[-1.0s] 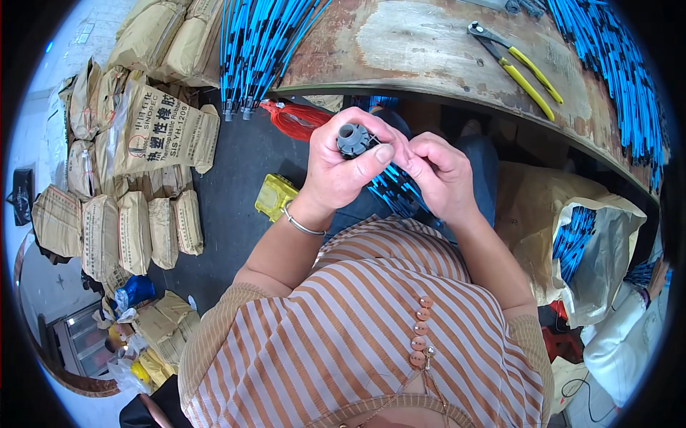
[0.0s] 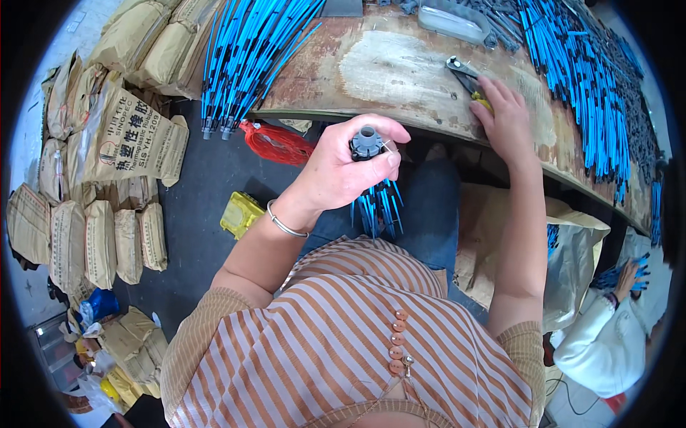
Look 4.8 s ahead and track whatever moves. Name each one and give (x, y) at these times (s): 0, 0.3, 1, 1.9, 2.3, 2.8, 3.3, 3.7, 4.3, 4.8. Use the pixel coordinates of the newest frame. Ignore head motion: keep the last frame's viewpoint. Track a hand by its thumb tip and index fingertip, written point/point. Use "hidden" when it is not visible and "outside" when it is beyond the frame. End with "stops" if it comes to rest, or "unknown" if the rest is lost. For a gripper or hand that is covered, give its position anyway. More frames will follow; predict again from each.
yellow-handled cutting pliers: (479, 92) (549, 99) (479, 168) (496, 213) (489, 210) (449, 235) (451, 228) (463, 206) (452, 214) (461, 197)
bundle of blue umbrella ribs on a gray hub: (373, 182) (376, 183) (392, 185) (416, 208) (407, 203) (394, 199) (393, 191) (394, 186) (393, 184) (401, 181)
left hand: (397, 159)/(401, 142) (403, 167)/(402, 150) (430, 207)/(424, 154) (423, 212)/(460, 172) (417, 194)/(451, 166) (419, 237)/(435, 191) (414, 225)/(427, 186) (420, 214)/(428, 174) (421, 218)/(433, 176) (435, 204)/(432, 172)
right hand: (481, 98)/(487, 78) (541, 107)/(535, 75) (500, 169)/(462, 160) (509, 232)/(494, 185) (506, 227)/(491, 178) (478, 285)/(446, 254) (469, 280)/(447, 246) (473, 253)/(469, 202) (473, 266)/(461, 228) (487, 232)/(480, 170)

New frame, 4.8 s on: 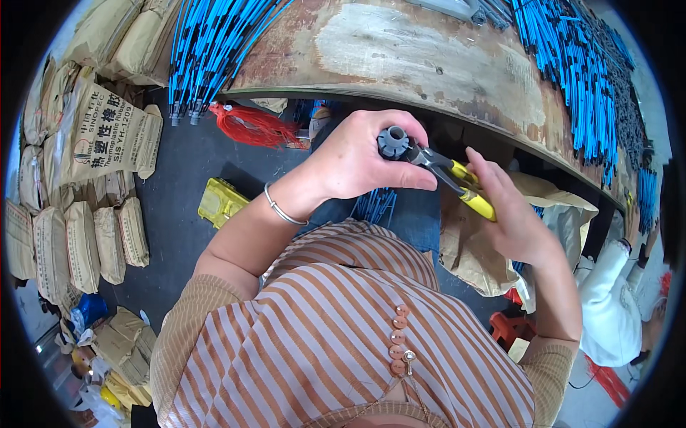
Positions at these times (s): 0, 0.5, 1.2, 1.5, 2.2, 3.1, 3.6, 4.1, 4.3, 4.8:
yellow-handled cutting pliers: (452, 178) (452, 179) (443, 221) (457, 180) (466, 189) (486, 113) (444, 81) (452, 63) stops
bundle of blue umbrella ribs on a gray hub: (386, 160) (382, 161) (386, 178) (383, 156) (384, 161) (365, 153) (361, 154) (329, 161) (322, 159) (329, 166)
left hand: (423, 185)/(420, 150) (417, 186)/(414, 155) (407, 219)/(424, 173) (416, 183)/(414, 149) (413, 185)/(415, 156) (387, 167)/(384, 115) (375, 173)/(380, 132) (334, 177)/(344, 93) (332, 178)/(343, 92) (336, 176)/(353, 92)
right hand: (477, 214)/(470, 149) (476, 210)/(461, 166) (463, 272)/(422, 249) (467, 229)/(467, 167) (478, 224)/(479, 224) (423, 155)/(444, 120) (414, 126)/(438, 85) (389, 121)/(393, 104) (333, 156)/(335, 143) (335, 150)/(335, 140)

